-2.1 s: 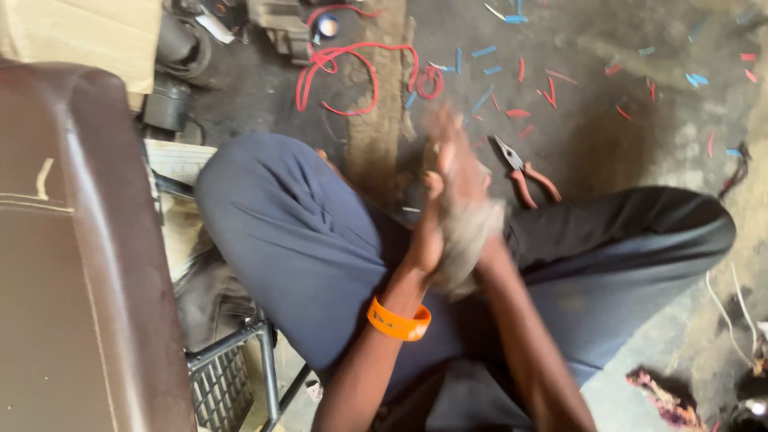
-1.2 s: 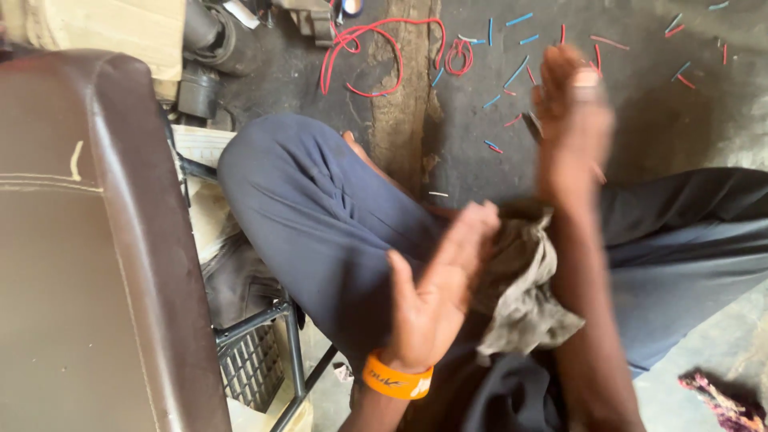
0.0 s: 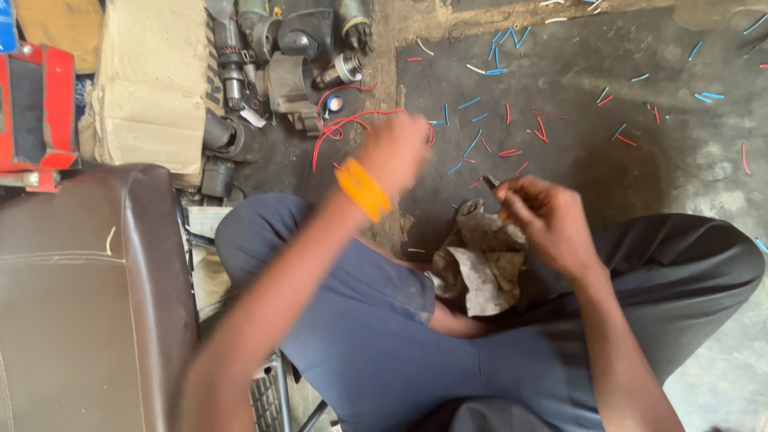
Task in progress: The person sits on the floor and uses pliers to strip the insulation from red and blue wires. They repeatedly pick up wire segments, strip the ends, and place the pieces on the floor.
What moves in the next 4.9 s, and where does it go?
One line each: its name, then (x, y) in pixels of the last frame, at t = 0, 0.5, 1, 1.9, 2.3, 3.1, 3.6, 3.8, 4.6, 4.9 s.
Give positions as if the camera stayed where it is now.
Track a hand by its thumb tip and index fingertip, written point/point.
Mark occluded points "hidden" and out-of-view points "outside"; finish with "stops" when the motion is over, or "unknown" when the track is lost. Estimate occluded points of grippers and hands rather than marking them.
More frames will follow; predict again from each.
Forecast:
red-handled needle-nose pliers: (502, 194) (504, 197) (490, 193) (520, 197) (518, 201) (633, 124) (559, 155) (498, 182) (545, 160) (577, 159)
long red wire: (342, 125) (358, 124) (396, 145) (403, 196) (429, 189) (386, 188) (429, 202) stops
left hand: (421, 146)/(417, 143) (381, 144)/(380, 144) (421, 130)/(421, 131) (443, 147)/(458, 144) (427, 142)/(437, 139) (476, 189)/(486, 150) (464, 162)/(476, 163) (448, 150)/(459, 149) (437, 138)/(438, 141) (439, 140)/(439, 141)
right hand: (503, 197)/(497, 197) (509, 192)/(509, 187) (480, 229)/(462, 227) (525, 216)/(537, 180) (516, 215)/(540, 196) (614, 168)/(625, 179) (551, 173)/(539, 180) (503, 192)/(490, 215) (528, 178)/(527, 183) (591, 164)/(562, 165)

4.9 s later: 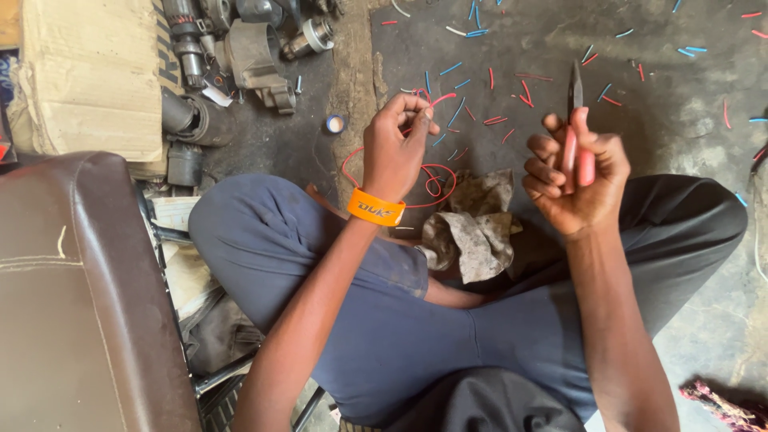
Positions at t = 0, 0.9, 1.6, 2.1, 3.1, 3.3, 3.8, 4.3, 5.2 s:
red-handled needle-nose pliers: (576, 126) (477, 166) (496, 146) (498, 150) (507, 139) (506, 145) (587, 112) (493, 142) (492, 146)
long red wire: (428, 180) (442, 175) (393, 152) (387, 151) (383, 148) (379, 147) (408, 160) (494, 117) (376, 156)
left hand: (428, 110)/(428, 112) (451, 126)/(448, 128) (488, 134)/(482, 138) (494, 136)/(485, 136) (499, 134)/(489, 133) (499, 140)/(489, 136) (545, 152)/(543, 157) (501, 79)/(508, 71) (492, 147)/(481, 141)
right hand: (592, 131)/(561, 133) (485, 187)/(478, 166) (485, 164)/(496, 159) (499, 183)/(494, 167) (503, 164)/(505, 168) (498, 175)/(505, 176) (552, 152)/(552, 154) (496, 142)/(480, 167) (492, 183)/(494, 172)

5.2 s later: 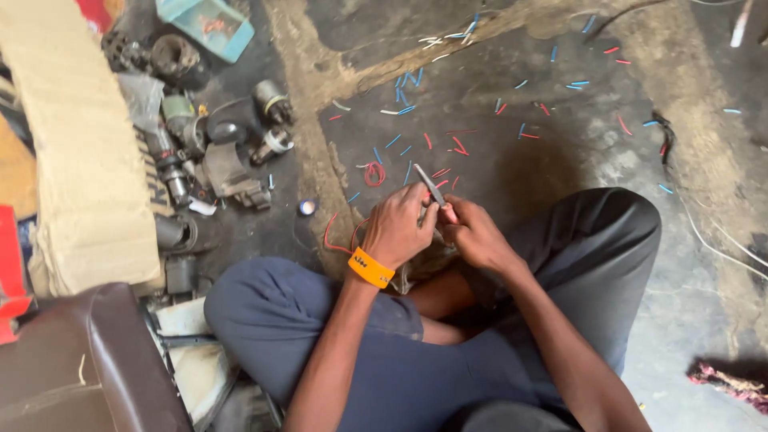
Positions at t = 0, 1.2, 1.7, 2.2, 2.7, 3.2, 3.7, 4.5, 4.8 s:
red-handled needle-nose pliers: (440, 200) (446, 200) (446, 199) (456, 193) (440, 199) (437, 205) (443, 196) stops
left hand: (434, 203)/(424, 201) (440, 205)/(411, 215) (442, 203)/(409, 218) (444, 200)/(420, 220) (415, 181)/(432, 185) (427, 187)/(425, 182) (437, 199)/(425, 198) (443, 200)/(424, 206) (443, 201)/(427, 204)
right hand: (450, 230)/(449, 221) (447, 220)/(443, 225) (450, 232)/(447, 226) (454, 229)/(452, 216) (440, 227)/(438, 223) (437, 203)/(428, 222) (450, 216)/(454, 219) (448, 217)/(449, 224) (449, 223)/(447, 223)

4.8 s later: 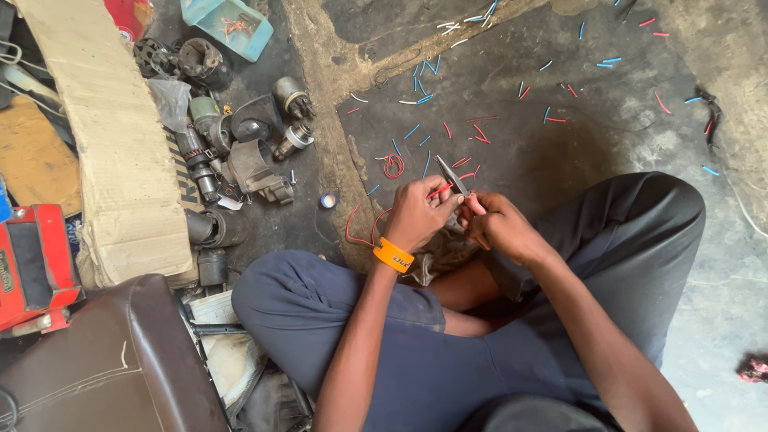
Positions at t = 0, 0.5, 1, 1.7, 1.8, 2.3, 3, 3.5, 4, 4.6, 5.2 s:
red-handled needle-nose pliers: (466, 192) (464, 193) (466, 191) (473, 183) (478, 181) (441, 202) (465, 195) (466, 199) (469, 197) (498, 176) (464, 209)
long red wire: (366, 227) (368, 228) (371, 227) (371, 230) (368, 229) (372, 239) (375, 236) (368, 243) stops
left hand: (460, 195)/(443, 200) (457, 196)/(436, 203) (460, 193)/(435, 205) (437, 178)/(445, 175) (430, 175)/(443, 176) (418, 165)/(430, 158) (457, 192)/(447, 193) (461, 203)/(442, 205) (460, 201)/(437, 206) (445, 192)/(427, 201) (434, 196)/(426, 195)
right hand: (468, 217)/(465, 217) (467, 201)/(462, 218) (467, 209)/(466, 217) (472, 220)/(466, 203) (474, 216)/(470, 201) (448, 234)/(443, 230) (470, 208)/(466, 208) (467, 205)/(469, 226) (470, 196)/(468, 222) (496, 192)/(481, 190) (486, 234)/(459, 196)

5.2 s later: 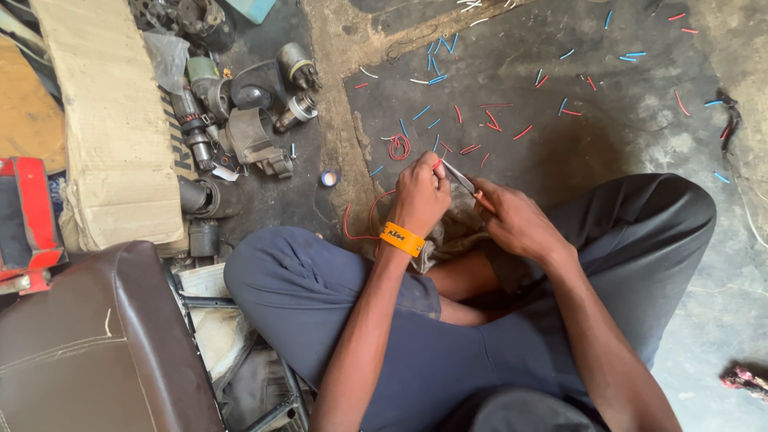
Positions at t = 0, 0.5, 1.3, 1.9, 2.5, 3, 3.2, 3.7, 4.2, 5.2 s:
red-handled needle-nose pliers: (473, 190) (472, 188) (484, 181) (486, 180) (480, 186) (473, 184) (472, 184) (470, 181) stops
long red wire: (370, 216) (371, 215) (403, 158) (411, 170) (375, 213) stops
left hand: (442, 174)/(434, 173) (446, 171)/(438, 164) (418, 144)/(407, 136) (369, 144)/(342, 138) (442, 163)/(444, 163) (457, 175)/(456, 176) (459, 179)/(458, 179) (458, 172)/(454, 172) (458, 176)/(452, 177) (461, 177)/(457, 173)
right hand: (494, 217)/(469, 176) (469, 201)/(479, 201) (479, 197)/(480, 187) (477, 195)/(478, 186) (474, 208)/(466, 190) (486, 210)/(473, 177) (477, 205)/(473, 179) (468, 201)/(466, 173) (465, 202)/(470, 188) (465, 200)/(469, 190)

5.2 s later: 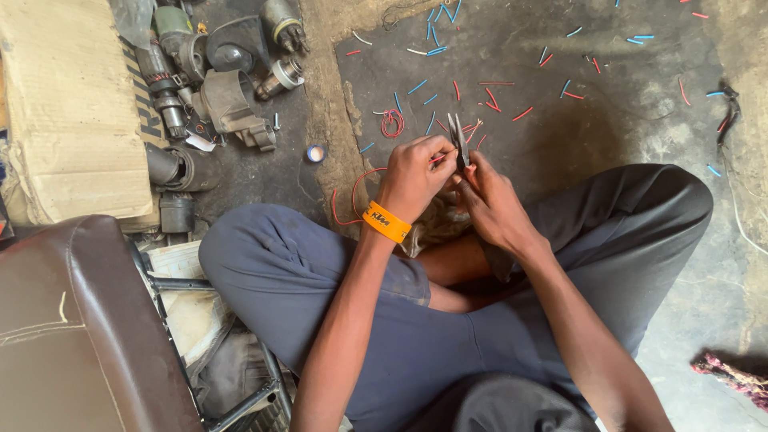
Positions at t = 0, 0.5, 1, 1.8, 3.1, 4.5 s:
red-handled needle-nose pliers: (463, 156) (491, 139) (441, 169) (483, 153) (494, 144) (504, 132)
long red wire: (358, 192) (357, 195) (364, 198) (376, 189) (368, 191) (386, 172)
left hand: (453, 155)/(449, 151) (461, 164)/(469, 179) (423, 120)/(427, 108) (471, 154)/(463, 150) (477, 151)/(438, 173) (477, 125)/(488, 144)
right hand: (456, 180)/(459, 168) (472, 160)/(470, 159) (433, 180)/(435, 188) (479, 172)/(477, 163) (481, 165)/(478, 169) (488, 145)/(485, 142)

